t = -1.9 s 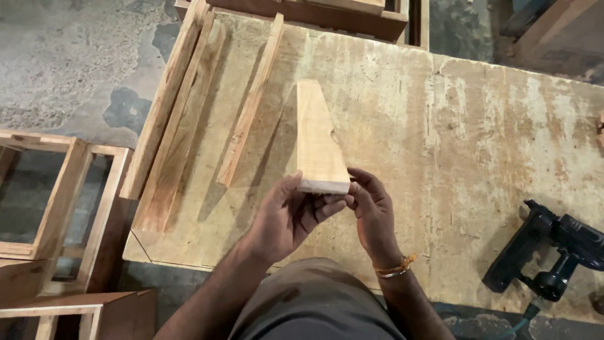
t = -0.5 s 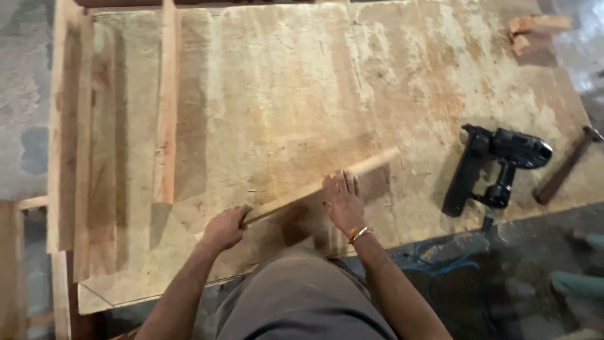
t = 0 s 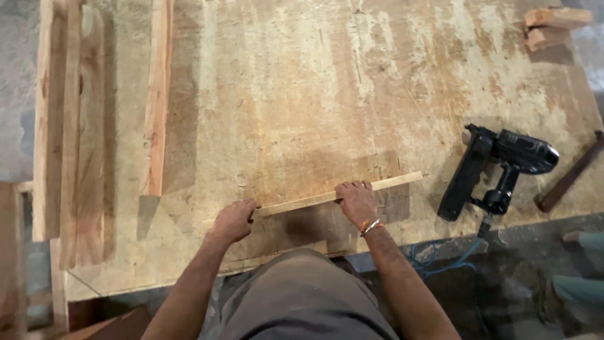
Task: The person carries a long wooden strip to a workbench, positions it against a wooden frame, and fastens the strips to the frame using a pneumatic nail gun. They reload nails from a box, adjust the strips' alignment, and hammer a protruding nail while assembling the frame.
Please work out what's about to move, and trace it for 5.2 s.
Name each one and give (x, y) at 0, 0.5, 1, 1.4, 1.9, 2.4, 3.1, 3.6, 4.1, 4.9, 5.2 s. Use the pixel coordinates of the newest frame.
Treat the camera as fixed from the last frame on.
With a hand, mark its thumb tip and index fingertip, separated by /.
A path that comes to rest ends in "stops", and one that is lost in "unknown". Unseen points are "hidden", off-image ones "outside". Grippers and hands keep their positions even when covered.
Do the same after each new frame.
pale wooden strip: (316, 200) (325, 188) (327, 181) (329, 182) (329, 182) (329, 182) (329, 182) (329, 182) (336, 183) (379, 180) (379, 180)
reddish grained wooden strip: (91, 137) (91, 137) (91, 137) (102, 110) (136, 97) (191, 94) (269, 121) (298, 120) (278, 114) (330, 129) (324, 137)
long light-brown wooden strips: (51, 113) (51, 113) (51, 113) (51, 113) (51, 113) (41, 94) (109, 122) stops
left hand: (250, 221)/(256, 208) (252, 205)/(244, 190) (92, 223)/(55, 233) (123, 221)/(106, 220) (128, 194)/(127, 190) (65, 189)/(49, 183) (214, 186)/(215, 180) (315, 142)/(304, 143) (272, 129)/(270, 113) (310, 118)/(313, 105) (336, 132)/(330, 140)
right hand: (339, 198)/(338, 194) (328, 197)/(323, 178) (247, 199)/(243, 182) (179, 199)/(180, 185) (138, 162)/(149, 150) (199, 181)/(210, 161) (253, 187)/(262, 183) (309, 188)/(308, 180) (356, 182)/(352, 177) (430, 156)/(447, 134) (420, 168)/(427, 157)

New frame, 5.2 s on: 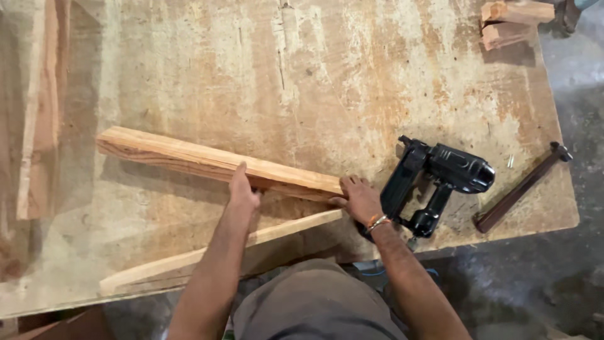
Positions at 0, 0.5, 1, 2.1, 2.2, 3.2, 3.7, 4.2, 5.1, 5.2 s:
pale wooden strip: (210, 254) (210, 254) (210, 254) (238, 239) (237, 239) (232, 239) (245, 240) (244, 239) (237, 239) (236, 239)
reddish grained wooden strip: (231, 166) (268, 100) (314, 97) (316, 136) (316, 137) (324, 135) (314, 136) (324, 136) (328, 127) (328, 125)
left hand: (243, 163)/(245, 167) (294, 94)/(288, 94) (339, 118)/(310, 110) (335, 151)/(315, 138) (335, 150)/(316, 138) (341, 160)/(322, 141) (329, 226)/(317, 209) (335, 221)/(329, 204) (345, 214)/(334, 199) (344, 214)/(333, 199)
right hand: (332, 202)/(344, 190) (343, 179)/(346, 166) (344, 164)/(353, 152) (335, 222)/(345, 218) (334, 221)/(343, 218) (333, 223)/(337, 221) (337, 227)/(340, 221) (337, 219)/(341, 212) (343, 211)/(350, 205) (344, 210)/(352, 207)

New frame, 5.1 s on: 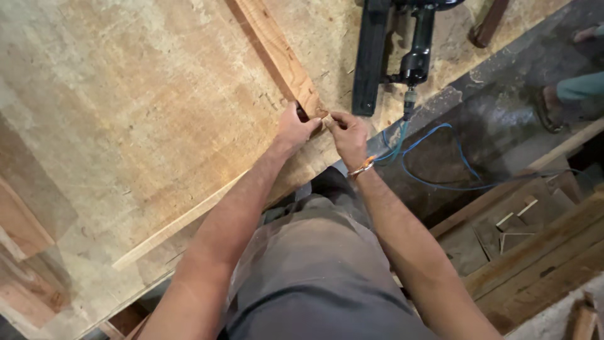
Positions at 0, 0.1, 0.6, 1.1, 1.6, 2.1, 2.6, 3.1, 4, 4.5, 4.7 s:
reddish grained wooden strip: (260, 24) (260, 20) outside (276, 4) (265, 29) (272, 45) (276, 59) (278, 58) (288, 64) (284, 62) outside
black pneumatic nail gun: (401, 14) (401, 14) (401, 14) (405, 2) (444, 85) (354, 191) (336, 189) (334, 185) (363, 202) (366, 193) (378, 185)
left hand: (325, 115)/(308, 105) (324, 115)/(307, 106) (315, 123)/(301, 111) (308, 134)/(294, 122) (316, 125)/(303, 112) (313, 124)/(302, 106) (311, 124)/(301, 110) (311, 124)/(304, 111) (312, 145)/(306, 128) (310, 142)/(300, 125) (349, 173)/(350, 151)
right hand: (320, 112)/(326, 102) (321, 110)/(328, 103) (399, 37)/(405, 32) (399, 11)/(398, 14) (447, 113)/(436, 120) (356, 207)/(347, 197) (343, 204)/(340, 216) (340, 199)/(338, 210) (366, 222)/(356, 206) (370, 213)/(358, 198) (376, 210)/(365, 201)

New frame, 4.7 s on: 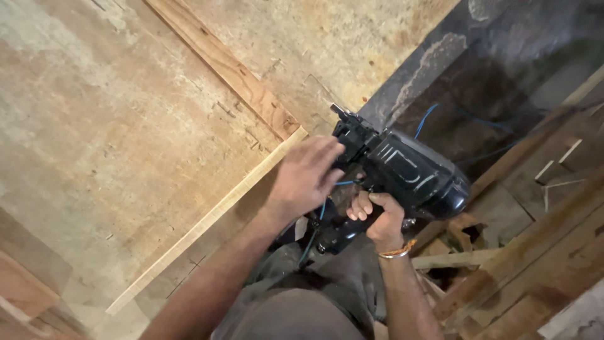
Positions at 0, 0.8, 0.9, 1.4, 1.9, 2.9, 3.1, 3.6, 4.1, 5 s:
black pneumatic nail gun: (368, 170) (387, 78) (389, 50) outside outside outside outside outside outside hidden
left hand: (333, 164)/(328, 139) (325, 163)/(316, 144) (340, 133)/(330, 116) (357, 73)/(342, 57) (360, 81)/(341, 66) (350, 51)/(334, 26) outside (379, 50)/(381, 18) (439, 205)/(453, 204) outside
right hand: (377, 196)/(363, 188) (404, 92)/(391, 100) (409, 58)/(404, 77) outside outside (369, 11)/outside (367, 16)/outside (397, 35)/(401, 7) (448, 216)/(468, 210) outside

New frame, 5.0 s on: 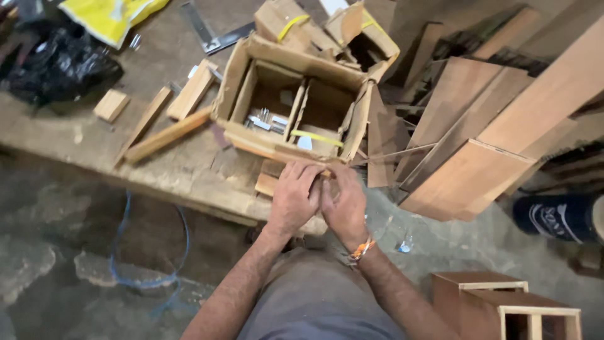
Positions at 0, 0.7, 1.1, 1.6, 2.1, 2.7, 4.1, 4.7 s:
small cardboard box with yellow strap: (293, 28) (293, 28) (293, 28) (290, 45) (285, 47) (281, 34) (281, 34) hidden
gray strip of nails: hidden hidden hidden hidden hidden (311, 51) (276, 168) outside
left hand: (318, 182)/(321, 169) (358, 104)/(357, 93) (367, 113)/(362, 103) (385, 114)/(381, 112) (381, 111)/(378, 111) (365, 103)/(362, 98) (265, 172)/(251, 169) outside
right hand: (325, 181)/(329, 166) (365, 70)/(366, 61) (320, 74)/(308, 62) (310, 63)/(291, 63) (297, 65)/(286, 67) (326, 48)/(312, 42) (283, 153)/(278, 145) outside

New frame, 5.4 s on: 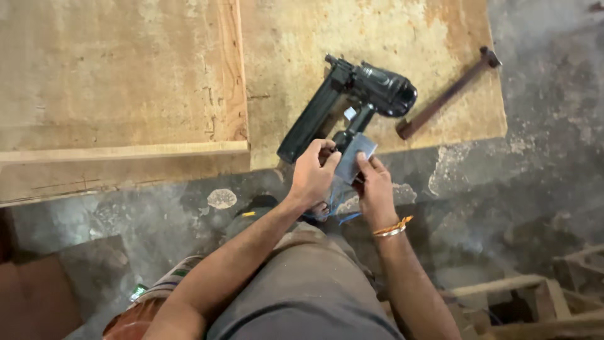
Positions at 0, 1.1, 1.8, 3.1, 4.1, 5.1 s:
reddish grained wooden strip: (229, 33) (229, 33) (229, 33) (229, 33) (229, 33) (229, 58)
black pneumatic nail gun: (351, 99) (359, 104) (363, 105) (358, 104) (354, 101) (315, 205)
gray strip of nails: (355, 158) (351, 117) (339, 120) (336, 87) (336, 87) (298, 176)
left hand: (337, 156)/(332, 146) (315, 151)/(315, 135) (317, 149)/(318, 138) (331, 124)/(332, 106) (313, 131)/(314, 114) (261, 96)/(225, 80)
right hand: (362, 156)/(355, 154) (364, 107)/(357, 114) (342, 112)/(351, 113) (352, 242)/(353, 242) (364, 120)/(365, 121) (303, 216)/(296, 224)

